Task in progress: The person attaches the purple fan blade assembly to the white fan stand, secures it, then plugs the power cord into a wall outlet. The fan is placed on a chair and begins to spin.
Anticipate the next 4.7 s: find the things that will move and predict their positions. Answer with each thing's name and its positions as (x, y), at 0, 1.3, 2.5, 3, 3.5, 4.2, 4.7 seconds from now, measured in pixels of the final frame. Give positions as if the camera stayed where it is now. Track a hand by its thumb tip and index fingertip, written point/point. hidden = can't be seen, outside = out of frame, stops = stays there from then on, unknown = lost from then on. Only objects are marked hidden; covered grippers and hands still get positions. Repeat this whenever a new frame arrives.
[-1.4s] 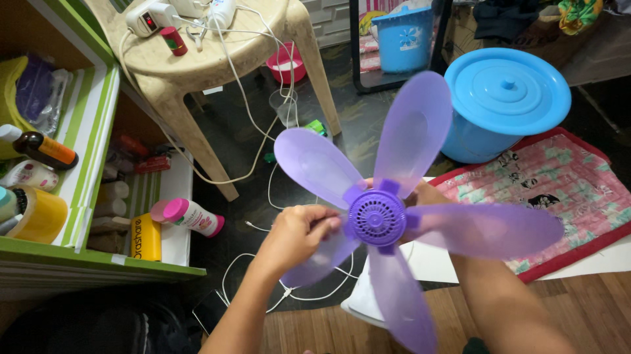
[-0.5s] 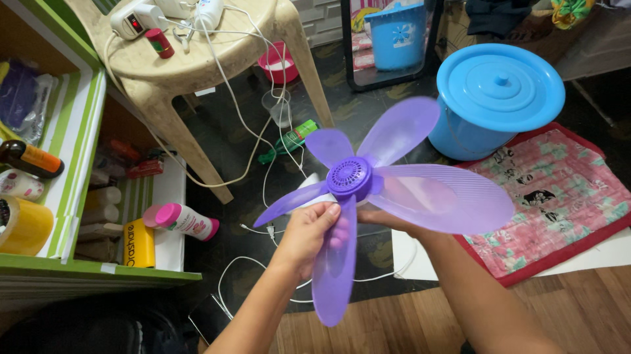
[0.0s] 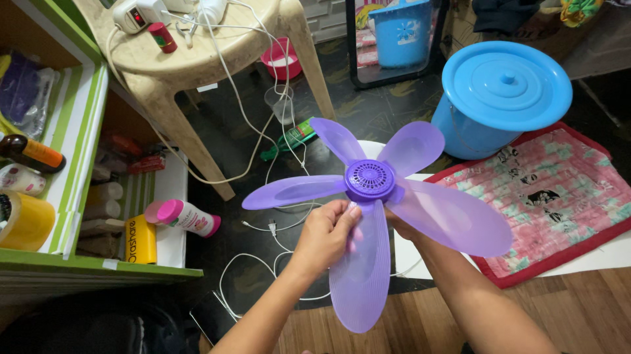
white clip fan with purple blades: (370, 182) (374, 188) (373, 185) (373, 183) (384, 181) (379, 185) (357, 169)
left hand: (357, 209)/(360, 220) (355, 218)/(360, 231) (359, 210)/(364, 228) (357, 208)/(362, 226) (318, 195)/(317, 198) (345, 218)/(348, 220) (344, 204)/(348, 210)
right hand: (366, 209)/(363, 190) (379, 208)/(379, 191) (371, 204)/(370, 188) (372, 201)/(371, 184) (391, 188)/(387, 170) (385, 189)/(384, 168) (360, 202)/(361, 183)

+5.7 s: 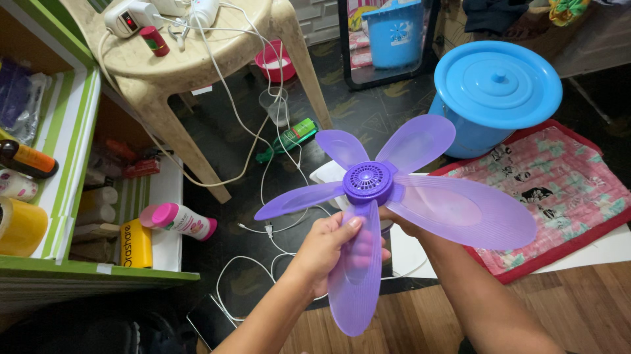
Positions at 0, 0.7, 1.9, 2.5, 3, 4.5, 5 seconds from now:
white clip fan with purple blades: (368, 183) (365, 185) (363, 189) (367, 186) (367, 188) (342, 187) (363, 186)
left hand: (357, 217)/(369, 223) (353, 212)/(357, 231) (348, 209)/(351, 235) (351, 209)/(357, 232) (352, 211)/(359, 235) (338, 211)/(343, 216) (359, 222)/(365, 223)
right hand: (366, 203)/(368, 191) (359, 209)/(362, 193) (351, 217)/(353, 199) (359, 213)/(361, 196) (358, 217)/(361, 199) (368, 208)/(360, 190) (360, 210)/(355, 171)

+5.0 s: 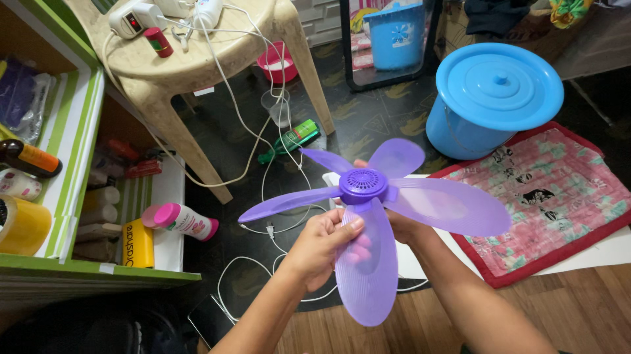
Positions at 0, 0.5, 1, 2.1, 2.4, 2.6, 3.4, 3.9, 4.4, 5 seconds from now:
white clip fan with purple blades: (363, 186) (363, 182) (358, 181) (364, 186) (363, 188) (369, 188) (374, 188) (369, 187) (368, 185) (394, 165)
left hand: (358, 221)/(364, 223) (349, 214)/(359, 220) (346, 210)/(354, 223) (351, 215)/(355, 230) (353, 217)/(359, 232) (354, 216)/(361, 231) (374, 226)/(363, 234) (368, 220)/(362, 232) (361, 213)/(355, 232) (313, 193)/(322, 198)
right hand: (360, 210)/(355, 170) (355, 211)/(362, 175) (355, 206)/(356, 193) (356, 213)/(358, 203) (358, 214)/(362, 202) (363, 211)/(365, 198) (358, 211)/(366, 196) (360, 212)/(367, 201) (358, 212)/(365, 197) (392, 175)/(385, 168)

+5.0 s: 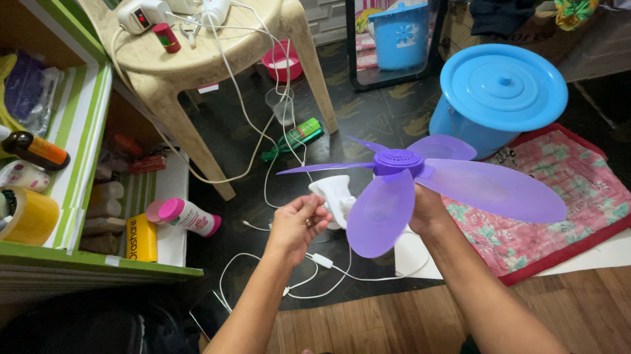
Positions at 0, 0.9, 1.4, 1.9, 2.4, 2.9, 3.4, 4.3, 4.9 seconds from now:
white clip fan with purple blades: (396, 167) (402, 187) (386, 172) (351, 161) (312, 163) (278, 161) (260, 153) (312, 133) (356, 139)
white power cord with inline switch: (322, 261) (322, 261) (322, 261) (322, 261) (322, 261) (342, 228) (368, 209) (385, 278) (385, 278)
left hand: (316, 194)/(324, 199) (354, 249)/(360, 229) (361, 247)/(357, 226) (348, 231)/(339, 215) (334, 218)/(326, 204) (321, 208)/(313, 193) (305, 197)/(294, 182) (344, 193)/(327, 178) (323, 199)/(325, 189)
right hand: (394, 177)/(387, 169) (387, 189)/(382, 180) (380, 187)/(379, 176) (371, 186)/(385, 153) (335, 215)/(330, 211) (334, 234)/(334, 232) (377, 202)/(374, 203) (328, 235)/(343, 200) (359, 211)/(358, 187)

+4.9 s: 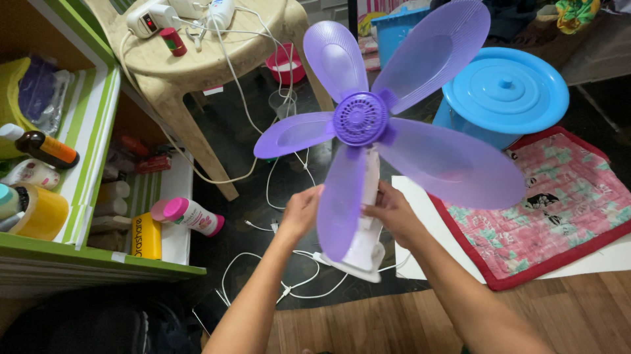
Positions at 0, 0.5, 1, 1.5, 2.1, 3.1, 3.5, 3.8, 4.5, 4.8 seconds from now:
white clip fan with purple blades: (362, 138) (403, 127) (435, 114) (442, 107) (465, 109) (407, 129) (432, 118) (417, 125) (403, 125) (409, 124)
white power cord with inline switch: (317, 257) (320, 258) (320, 259) (298, 227) (272, 224) (364, 191) (280, 206) (289, 188) (294, 227) (310, 223)
left hand: (327, 197)/(328, 187) (348, 225)/(349, 201) (334, 204)/(330, 230) (310, 192)/(301, 203) (264, 200)/(265, 200) (325, 206)/(319, 206) (277, 206)/(279, 213) (283, 193)/(277, 206) (288, 184)/(298, 191) (305, 190)/(314, 185)
right hand: (362, 209)/(361, 186) (368, 190)/(354, 196) (374, 181)/(373, 189) (383, 172)/(385, 184) (402, 173)/(405, 174) (377, 188)/(380, 179) (388, 182)/(391, 174) (383, 184)/(385, 177) (380, 184)/(382, 178) (374, 186)/(376, 180)

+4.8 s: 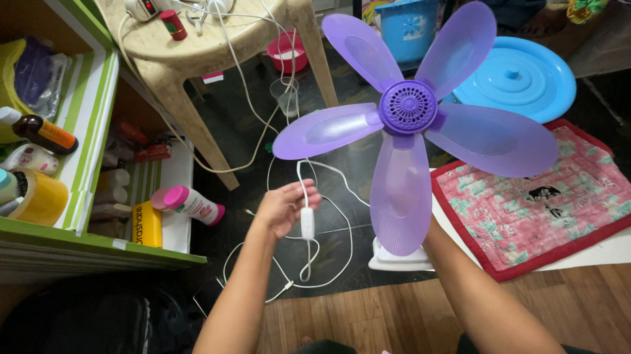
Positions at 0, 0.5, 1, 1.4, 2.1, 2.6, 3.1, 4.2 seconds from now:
white clip fan with purple blades: (407, 123) (370, 142) (391, 132) (365, 144) (388, 114) (370, 119) (366, 119) (362, 108)
white power cord with inline switch: (308, 222) (327, 246) (339, 213) (349, 209) (317, 192) (330, 201) (342, 206) (319, 248)
left hand: (303, 188)/(312, 184) (355, 207)/(356, 220) (338, 218)/(338, 222) (345, 209)/(344, 207) (311, 190)/(321, 204) (321, 195)/(338, 198) (335, 205)/(344, 199) (349, 211)/(351, 207)
right hand: (372, 185)/(374, 179) (362, 202)/(363, 193) (370, 193)/(369, 187) (355, 209)/(355, 201) (379, 178)/(374, 171) (366, 180)/(365, 174) (367, 176)/(360, 171) (366, 175)/(362, 163)

